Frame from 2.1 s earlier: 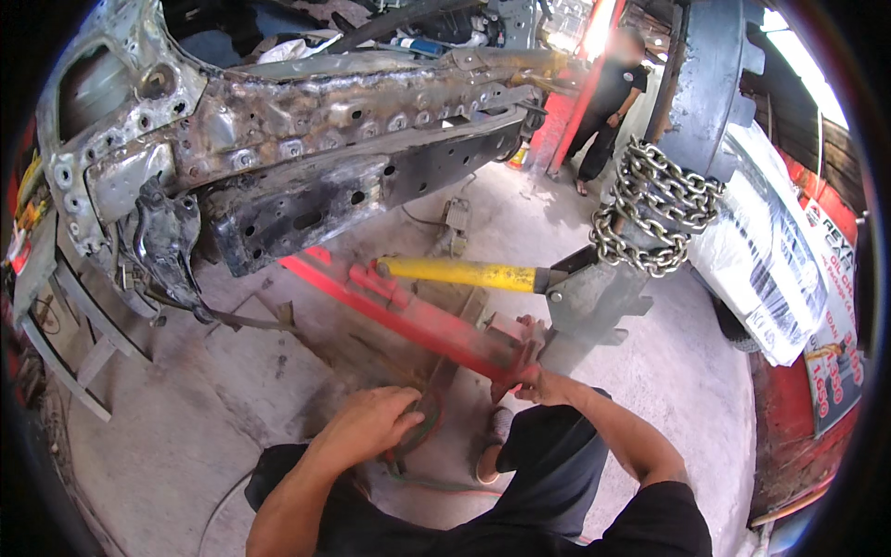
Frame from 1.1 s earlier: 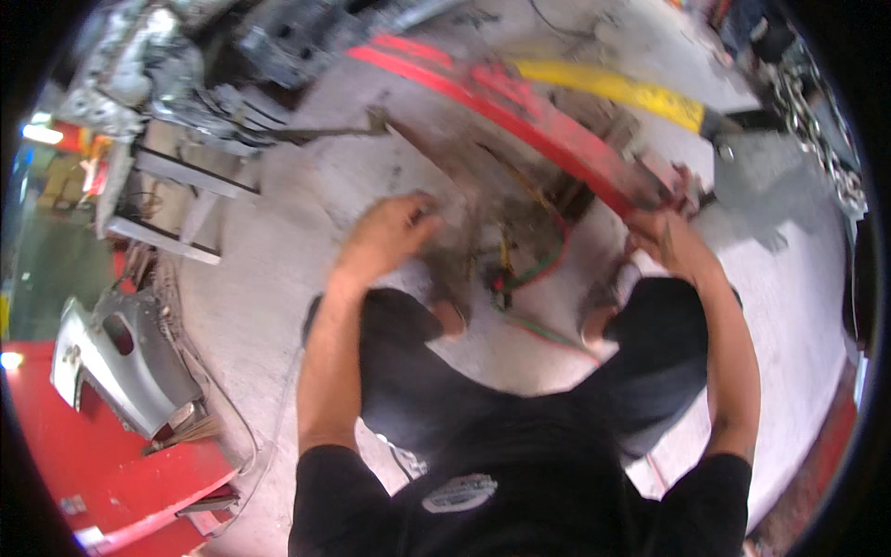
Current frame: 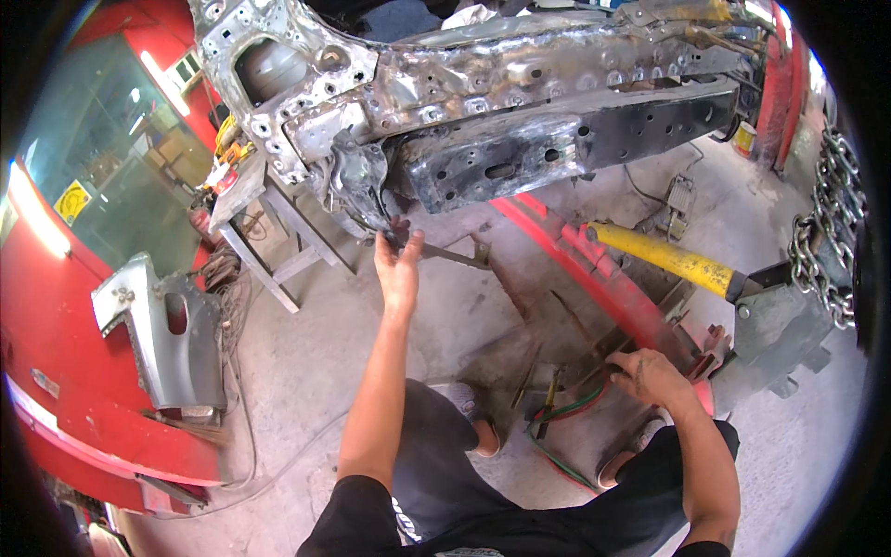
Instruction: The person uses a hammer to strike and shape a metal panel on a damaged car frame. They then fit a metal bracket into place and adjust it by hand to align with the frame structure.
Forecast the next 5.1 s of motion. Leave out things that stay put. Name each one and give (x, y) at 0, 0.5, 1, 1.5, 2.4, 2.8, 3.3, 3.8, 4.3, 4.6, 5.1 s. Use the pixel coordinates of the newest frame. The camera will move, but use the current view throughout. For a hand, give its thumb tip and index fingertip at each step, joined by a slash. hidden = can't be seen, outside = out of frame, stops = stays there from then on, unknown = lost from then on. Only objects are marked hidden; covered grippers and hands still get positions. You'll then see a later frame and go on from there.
dark metal bracket with long thin arm: (376, 209) (413, 190) (425, 195) (434, 194) (495, 171) (516, 165) (520, 163) (527, 157) stops
left hand: (417, 233)/(398, 220) (443, 233)/(421, 222) (413, 249)/(423, 253) (411, 237)/(422, 234) (465, 225)/(468, 226) (473, 220)/(471, 221) (475, 220)/(471, 223) (481, 222)/(477, 221) (483, 223)/(480, 226) (480, 223)/(478, 227) (475, 226)/(472, 229)
right hand: (616, 379)/(613, 359) (616, 384)/(614, 367) (608, 385)/(607, 368) (516, 281)/(519, 254) (491, 197)/(503, 163) (508, 189)/(523, 149) (507, 190)/(529, 147) (514, 189)/(538, 147) (517, 190)/(539, 140) stops

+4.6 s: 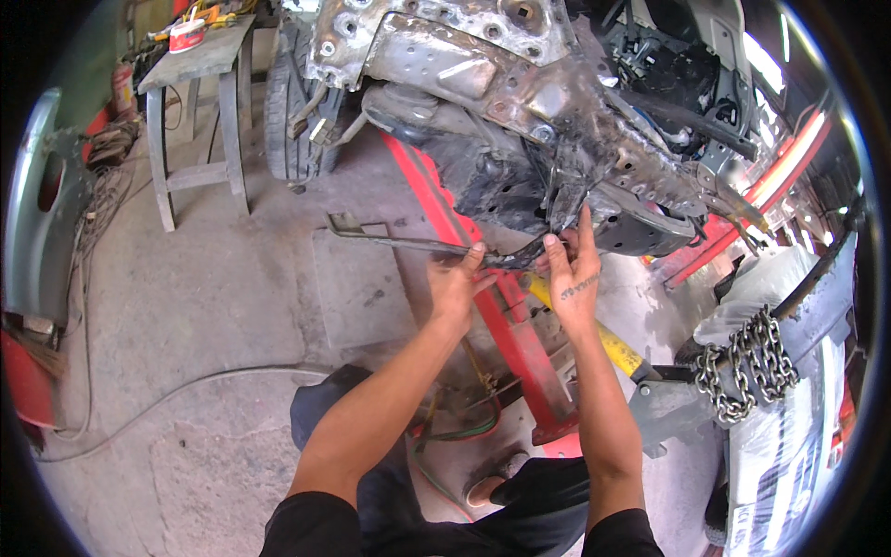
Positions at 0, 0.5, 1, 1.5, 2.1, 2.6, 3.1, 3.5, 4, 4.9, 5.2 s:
dark metal bracket with long thin arm: (564, 212) (567, 210) (572, 210) (582, 210) (567, 200) (558, 197) (555, 198) (547, 195) (535, 200) (523, 191) (523, 190)
left hand: (483, 246)/(461, 243) (480, 248)/(458, 243) (483, 254)/(457, 252) (488, 261)/(457, 260) (477, 247)/(453, 245) (475, 239)/(454, 232) (470, 237)/(452, 235) (473, 239)/(448, 238) (461, 237)/(448, 241) (449, 232)/(434, 237) (451, 233)/(439, 239)
right hand: (549, 237)/(584, 207) (553, 236)/(586, 206) (559, 238)/(592, 206) (567, 237)/(599, 205) (551, 224)/(589, 194) (549, 221)/(589, 183) (548, 224)/(585, 183) (542, 222)/(583, 183) (531, 221)/(575, 185) (522, 218)/(577, 181) (521, 219)/(573, 180)

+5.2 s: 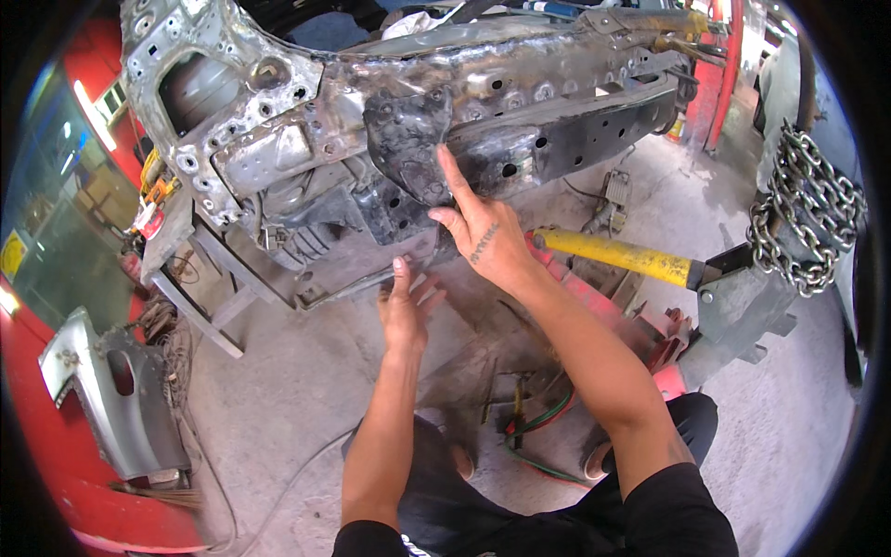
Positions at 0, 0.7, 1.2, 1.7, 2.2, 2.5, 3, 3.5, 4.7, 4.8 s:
dark metal bracket with long thin arm: (427, 185) (428, 185) (436, 181) (444, 182) (461, 177) (437, 188) (420, 180) (399, 177) (446, 178) (445, 176)
right hand: (434, 216)/(449, 147) (437, 211)/(462, 186) (441, 215)/(460, 220) (459, 231)/(467, 231) (469, 232)/(479, 233) (459, 236)/(467, 235) (443, 234)/(458, 223) (434, 226)/(436, 212) (482, 236)/(472, 226) (483, 240)/(473, 231)

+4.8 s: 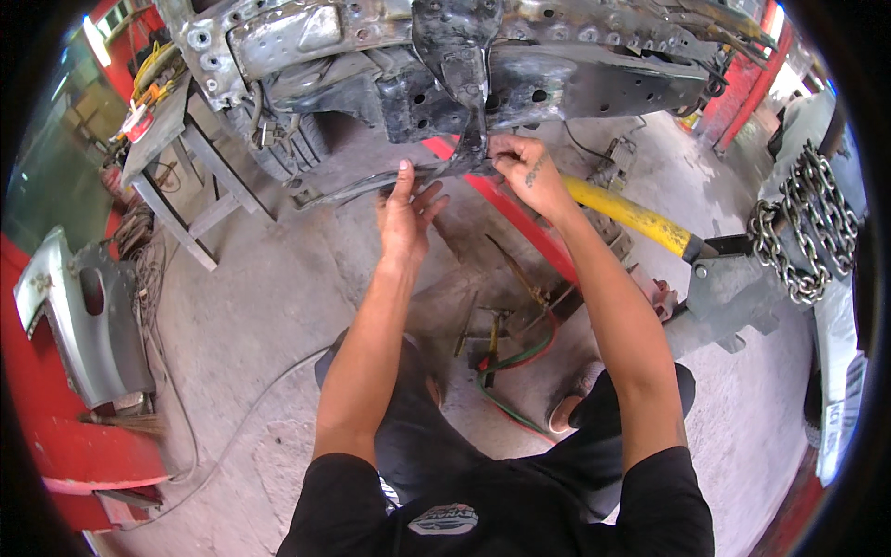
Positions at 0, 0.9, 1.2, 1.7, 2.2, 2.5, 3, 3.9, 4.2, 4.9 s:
dark metal bracket with long thin arm: (469, 91) (477, 87) (480, 84) (480, 93) (483, 93) (472, 95) (454, 97) (436, 101) (433, 102) (426, 105)
left hand: (406, 163)/(413, 170) (394, 164)/(409, 173) (381, 167)/(393, 177) (305, 198)/(325, 191) (311, 192)/(323, 189) (308, 193)/(321, 188) (309, 191)/(318, 183) (310, 190)/(316, 186) (315, 189)/(321, 189) (307, 185)/(313, 183)
right hand: (497, 160)/(487, 150) (514, 170)/(498, 153) (513, 172)/(498, 157) (512, 174)/(497, 159) (515, 177)/(501, 163) (510, 178)/(496, 161) (483, 163)/(486, 152) (464, 128)/(471, 155) (464, 127)/(469, 155) (455, 130)/(461, 158)

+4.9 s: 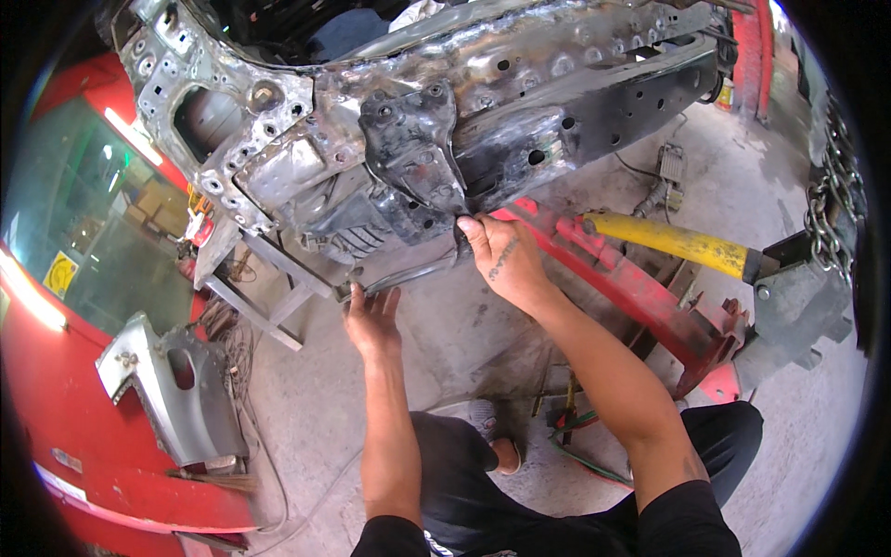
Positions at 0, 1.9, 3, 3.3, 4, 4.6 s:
left hand: (353, 287)/(360, 282) (455, 225)/(452, 229) (463, 194)/(479, 216) (464, 193)/(477, 218) (456, 180)/(459, 205) (454, 175)/(458, 203)
right hand: (461, 220)/(480, 241) (464, 229)/(470, 243) (467, 224)/(471, 236) (467, 224)/(470, 232) (466, 221)/(463, 217) (465, 225)/(460, 211)

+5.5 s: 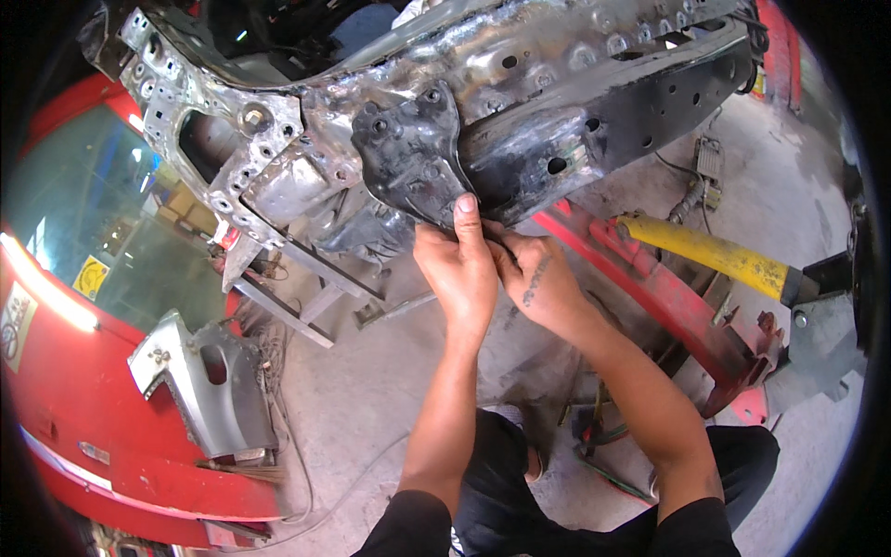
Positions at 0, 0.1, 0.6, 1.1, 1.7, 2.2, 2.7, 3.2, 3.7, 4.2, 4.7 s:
dark metal bracket with long thin arm: (437, 198) (440, 195) (425, 194) (434, 194) (428, 189) (435, 198) (445, 196) (446, 195) (452, 191) (479, 191) (523, 166)
left hand: (463, 193)/(465, 219) (469, 192)/(474, 220) (463, 193)/(469, 221) (468, 192)/(467, 209) (458, 187)/(465, 199) (462, 194)/(464, 204) (466, 193)/(469, 206) (471, 192)/(471, 231) (477, 194)/(474, 234) (508, 215)/(499, 232) (540, 209)/(530, 204)
right hand: (492, 246)/(487, 238) (507, 251)/(506, 245) (521, 266)/(522, 252) (542, 270)/(538, 252) (620, 428)/(624, 418) (630, 407)/(638, 394) (631, 398)/(637, 384) (635, 394)/(640, 379) (636, 393)/(641, 379) (638, 389)/(638, 371) (651, 399)/(647, 385)

